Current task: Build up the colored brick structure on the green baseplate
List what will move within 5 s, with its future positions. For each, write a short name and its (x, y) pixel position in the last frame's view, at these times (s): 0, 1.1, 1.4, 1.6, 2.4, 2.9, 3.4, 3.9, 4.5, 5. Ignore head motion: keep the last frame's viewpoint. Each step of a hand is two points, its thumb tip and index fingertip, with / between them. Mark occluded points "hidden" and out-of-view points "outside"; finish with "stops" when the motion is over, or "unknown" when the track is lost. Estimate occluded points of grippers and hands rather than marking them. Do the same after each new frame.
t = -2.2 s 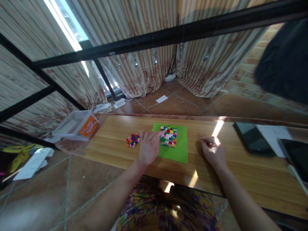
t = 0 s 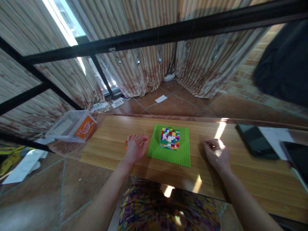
left hand: (146, 141)/(149, 141) (174, 143)/(175, 144) (174, 142)/(174, 142) (174, 141)/(175, 143) (140, 144)/(144, 140) (144, 143)/(145, 144) (154, 143)/(155, 145) (172, 141)/(173, 141) stops

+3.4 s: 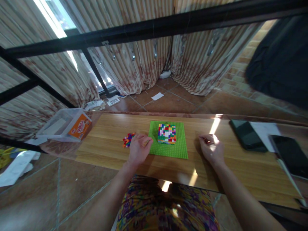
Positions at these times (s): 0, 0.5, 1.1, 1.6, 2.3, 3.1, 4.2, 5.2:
left hand: (151, 140)/(152, 142) (169, 137)/(170, 138) (168, 137)/(169, 137) (168, 136)/(170, 139) (131, 140)/(134, 137) (139, 139)/(141, 140) (122, 144)/(126, 141) (123, 148)/(125, 148)

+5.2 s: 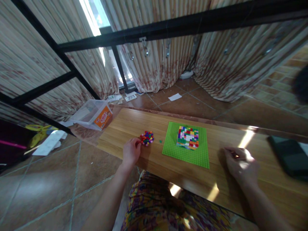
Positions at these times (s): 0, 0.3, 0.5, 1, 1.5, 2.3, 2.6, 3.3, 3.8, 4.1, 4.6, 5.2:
left hand: (140, 144)/(141, 144) (152, 139)/(154, 140) (177, 140)/(179, 142) (188, 138)/(189, 143) (185, 137)/(187, 141) (180, 132)/(183, 132) (152, 135)/(154, 134) (143, 143)/(144, 142) (162, 138)/(165, 138) (184, 139)/(190, 133) (186, 138)/(190, 133) (186, 135)/(190, 135)

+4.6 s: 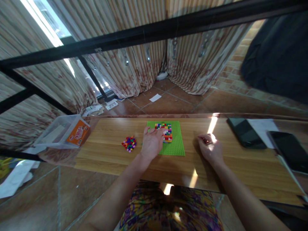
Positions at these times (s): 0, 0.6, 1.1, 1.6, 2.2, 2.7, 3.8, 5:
left hand: (163, 136)/(166, 131) (162, 134)/(166, 134) (162, 136)/(163, 139) (162, 140)/(165, 139) (122, 159)/(124, 155) (130, 152)/(130, 150) (163, 138)/(164, 138) (162, 141)/(163, 141)

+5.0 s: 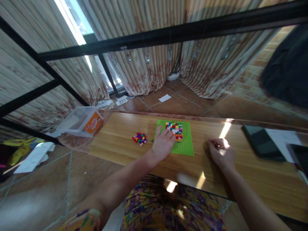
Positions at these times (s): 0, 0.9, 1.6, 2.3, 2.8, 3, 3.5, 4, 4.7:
left hand: (172, 139)/(173, 140) (132, 140)/(134, 139) (174, 137)/(176, 138) (175, 135)/(177, 138) (174, 138)/(176, 137) (174, 140)/(175, 137) (147, 148)/(148, 143) (141, 147)/(141, 146) (175, 140)/(177, 142)

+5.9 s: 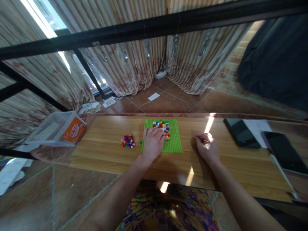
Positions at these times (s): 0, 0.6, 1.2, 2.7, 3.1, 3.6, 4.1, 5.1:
left hand: (165, 135)/(166, 137) (165, 136)/(165, 138) (140, 143)/(142, 141) (164, 134)/(164, 137) (164, 134)/(164, 135) (162, 139)/(164, 134) (133, 147)/(136, 145) (165, 134)/(167, 134)

